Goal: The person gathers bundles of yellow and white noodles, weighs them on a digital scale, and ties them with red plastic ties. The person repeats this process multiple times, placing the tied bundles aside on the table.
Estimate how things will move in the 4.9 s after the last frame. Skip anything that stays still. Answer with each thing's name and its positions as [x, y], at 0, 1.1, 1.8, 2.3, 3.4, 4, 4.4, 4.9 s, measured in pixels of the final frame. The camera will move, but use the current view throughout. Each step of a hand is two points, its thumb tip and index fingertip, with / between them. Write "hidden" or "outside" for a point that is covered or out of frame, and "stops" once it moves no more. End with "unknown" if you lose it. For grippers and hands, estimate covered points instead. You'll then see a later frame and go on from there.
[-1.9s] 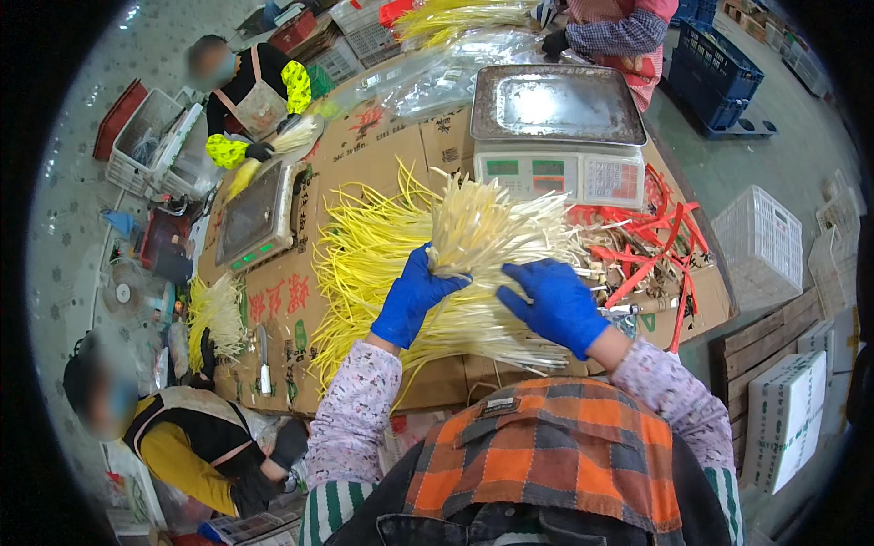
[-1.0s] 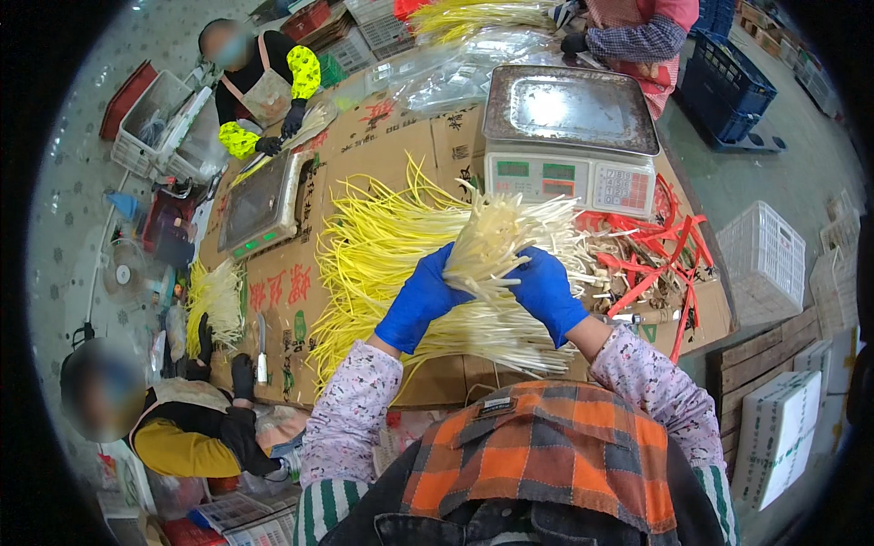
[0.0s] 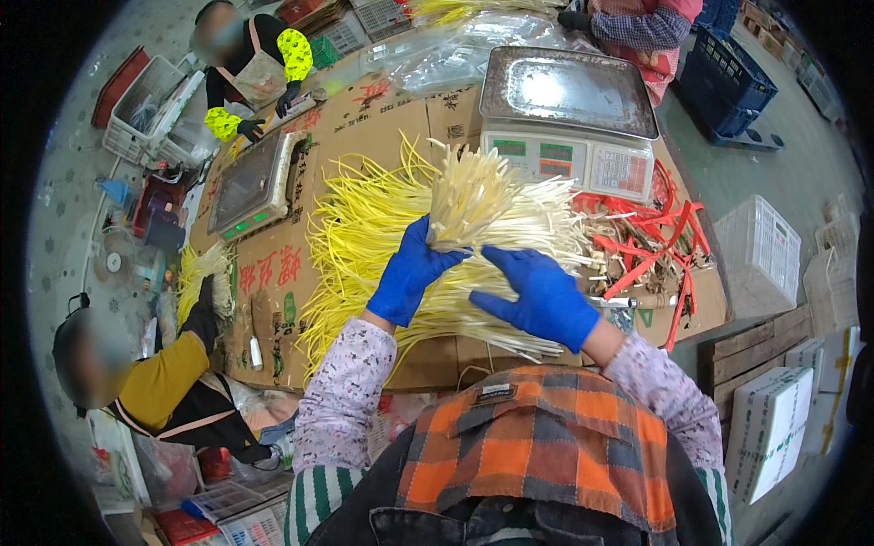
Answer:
bundle of yellow chives: [464, 207] [144, 120] [537, 77] [535, 84] [521, 75] stops
left hand: [467, 250]/[450, 218] [142, 81]/[131, 61] [575, 80]/[580, 71] [562, 96]/[583, 52] [527, 160]/[541, 140] [455, 313]/[449, 275] [482, 348]/[475, 303] [478, 326]/[475, 280]
right hand: [477, 297]/[490, 255] [467, 326]/[457, 273] [448, 330]/[440, 289] [460, 319]/[446, 287] [465, 342]/[453, 281] [475, 334]/[465, 276] [596, 296]/[599, 267] [506, 371]/[499, 345]

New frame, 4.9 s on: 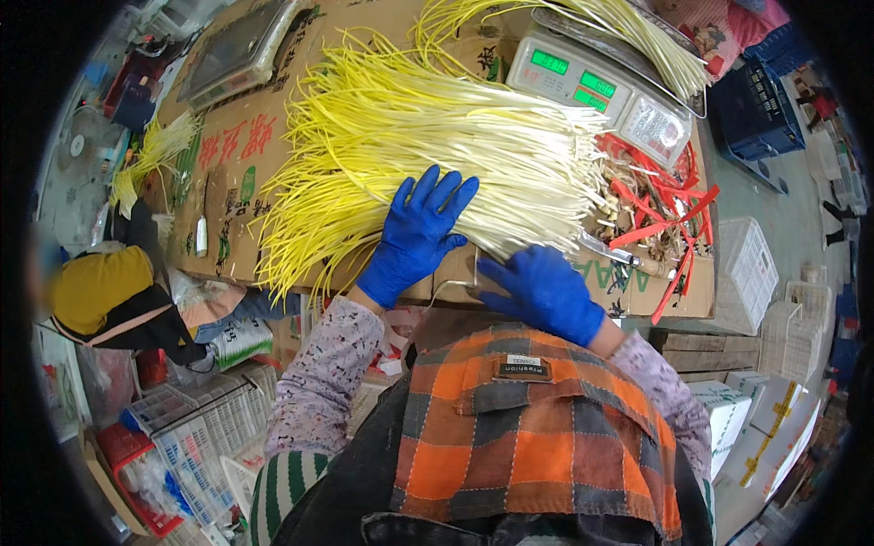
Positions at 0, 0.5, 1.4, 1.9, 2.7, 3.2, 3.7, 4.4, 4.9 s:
bunch of red plastic ties: [658, 212] [658, 212] [658, 212] [658, 212] [658, 212] [658, 212] [656, 201] [627, 193] [662, 179]
small pale chive scrap: hidden hidden [476, 187] [383, 270] hidden hidden hidden hidden hidden
left hand: [461, 238]/[474, 184] [465, 239]/[479, 184] [475, 204]/[475, 185] [354, 294]/[363, 276] [434, 232]/[447, 182] [471, 205]/[492, 156] [481, 214]/[503, 167] [572, 237]/[595, 191] [586, 228]/[598, 181]
right hand: [487, 296]/[485, 265] [533, 228]/[531, 231] [590, 229]/[580, 229] [629, 234]/[617, 230] [640, 246]/[636, 243] [670, 257]/[683, 247] [663, 229]/[675, 182] [640, 220]/[645, 211] [680, 197]/[686, 190]

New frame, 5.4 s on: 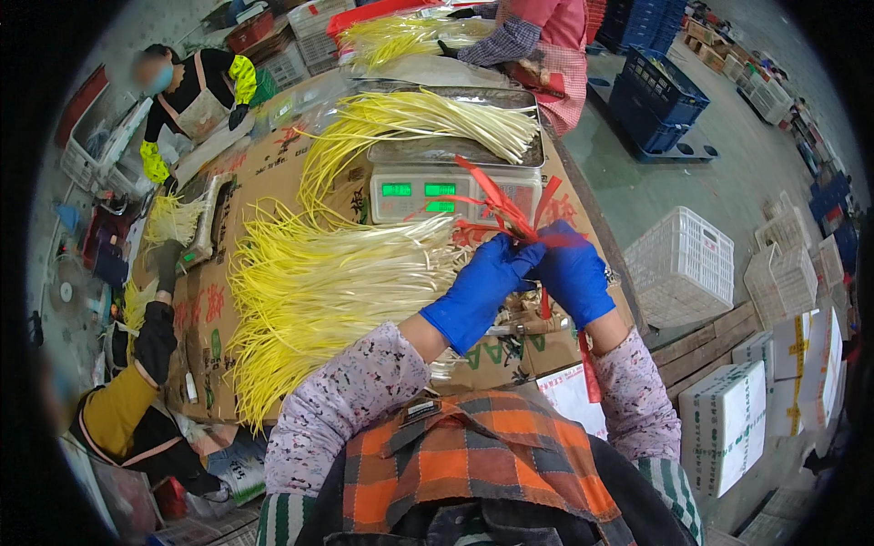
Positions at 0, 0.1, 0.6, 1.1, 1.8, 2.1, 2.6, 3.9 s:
bunch of red plastic ties: [522, 229] [519, 230] [497, 226] [383, 226] [290, 491] [348, 456] [348, 456] hidden
left hand: [538, 249]/[540, 238] [538, 248]/[542, 237] [504, 233]/[508, 231] [350, 235]/[360, 217] [282, 504]/[280, 497] [320, 490]/[320, 490] [261, 422]/[245, 407] [334, 298]/[328, 276]
right hand: [533, 256]/[531, 241] [527, 262]/[527, 245] [504, 277]/[501, 253] [614, 247]/[600, 240] [538, 226]/[528, 220] [553, 221]/[544, 216] [567, 264]/[552, 254] [540, 301]/[540, 292]

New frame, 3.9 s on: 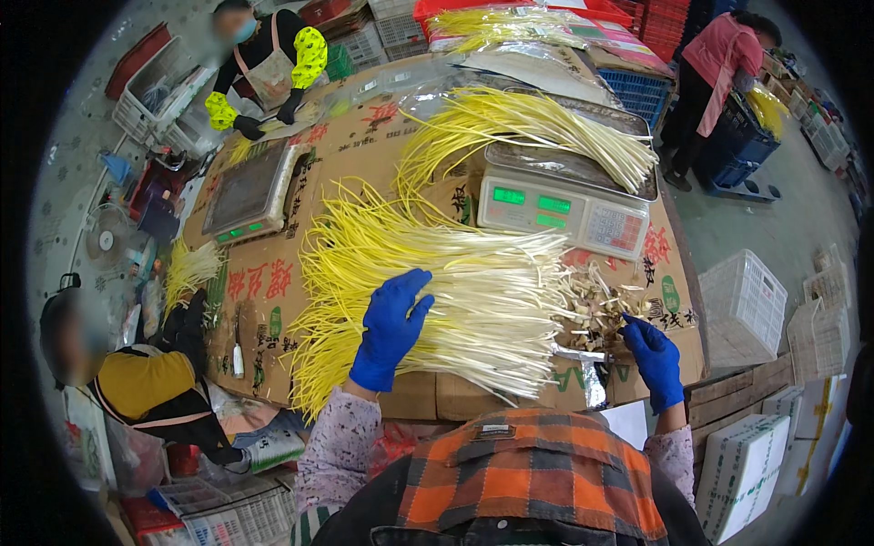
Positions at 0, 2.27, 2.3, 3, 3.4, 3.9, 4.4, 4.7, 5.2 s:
handful of yellow chives: [437, 266] [470, 278] [470, 283] [472, 267] [472, 267] hidden hidden hidden hidden
left hand: [430, 299]/[429, 276] [470, 306]/[479, 247] [472, 313]/[485, 249] [492, 320]/[504, 245] [523, 262]/[508, 224] [563, 309]/[558, 272] [616, 381]/[620, 376] [618, 386]/[618, 380] [455, 237]/[553, 208]
right hand: [628, 331]/[627, 321] [624, 322]/[624, 308] [624, 322]/[624, 308] [615, 324]/[615, 306] [611, 317]/[600, 299] [666, 287]/[615, 260] [653, 277]/[624, 233] [676, 269]/[616, 232] [680, 274]/[610, 245]

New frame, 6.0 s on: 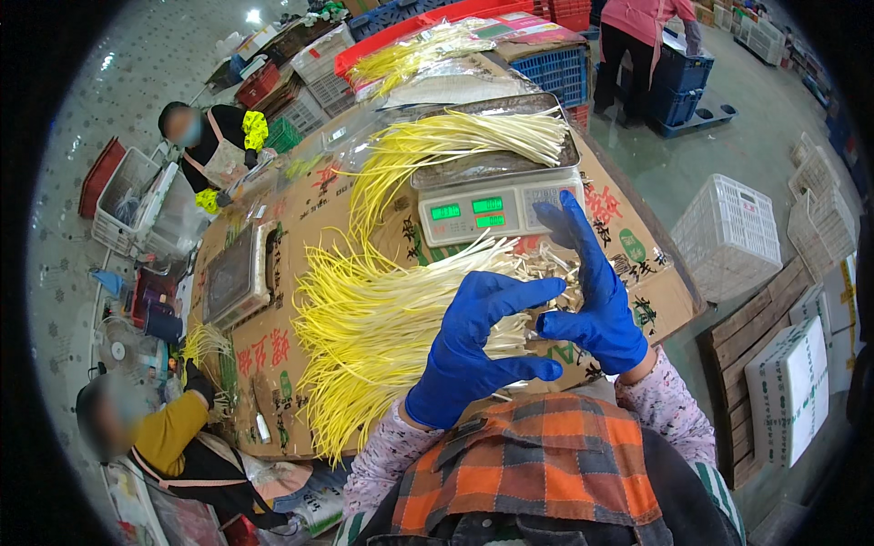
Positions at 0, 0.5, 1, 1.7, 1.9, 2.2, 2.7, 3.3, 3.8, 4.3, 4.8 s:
small metal knife: [570, 328] [570, 328] [570, 328] [570, 328] [570, 328] [570, 328] [574, 330] [593, 333] [604, 331] [601, 320] [601, 320]
left hand: [558, 379]/[554, 286] [550, 359]/[557, 316] [349, 267]/[433, 201] [376, 258]/[453, 206] [382, 250]/[461, 203] [347, 253]/[426, 212] [345, 312]/[391, 291] [346, 334]/[388, 313] [349, 334]/[389, 313] [350, 338]/[389, 317] [367, 345]/[399, 324]
right hand: [529, 330]/[564, 197] [527, 339]/[562, 202] [518, 318]/[528, 277] [461, 378]/[454, 359] [457, 383]/[446, 365] [467, 375]/[488, 370] [602, 334]/[600, 318] [610, 341]/[600, 326] [632, 346]/[616, 332] [628, 334]/[615, 317] [620, 312]/[613, 301]

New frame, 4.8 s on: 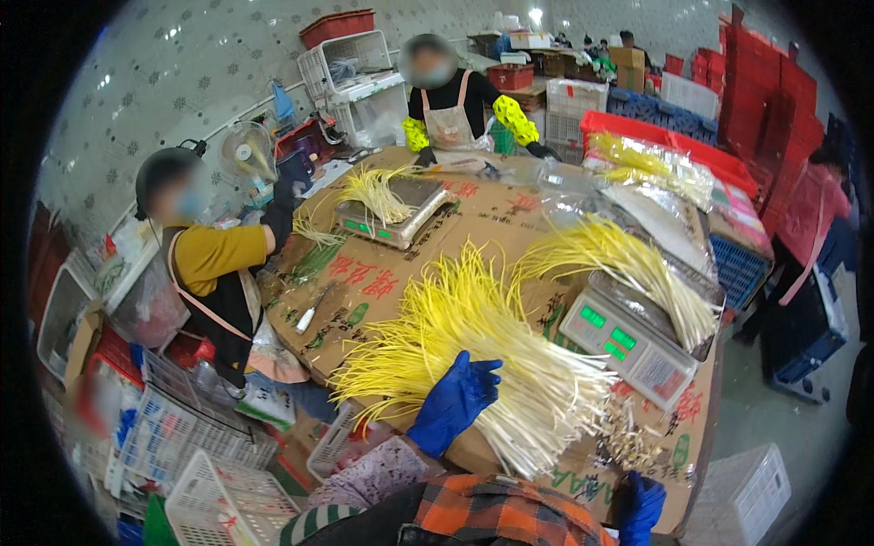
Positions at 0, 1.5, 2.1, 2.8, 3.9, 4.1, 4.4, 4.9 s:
left hand: [460, 353]/[497, 362] [377, 391]/[404, 388] [359, 442]/[381, 437] [368, 445]/[388, 439] [473, 414]/[492, 419] [469, 411]/[488, 417] [468, 405]/[486, 413] [463, 402]/[482, 409]
right hand: [629, 489]/[633, 477] [487, 424]/[485, 389] [504, 395]/[494, 370] [493, 419]/[496, 380] [583, 466]/[599, 448] [581, 465]/[597, 447] stops

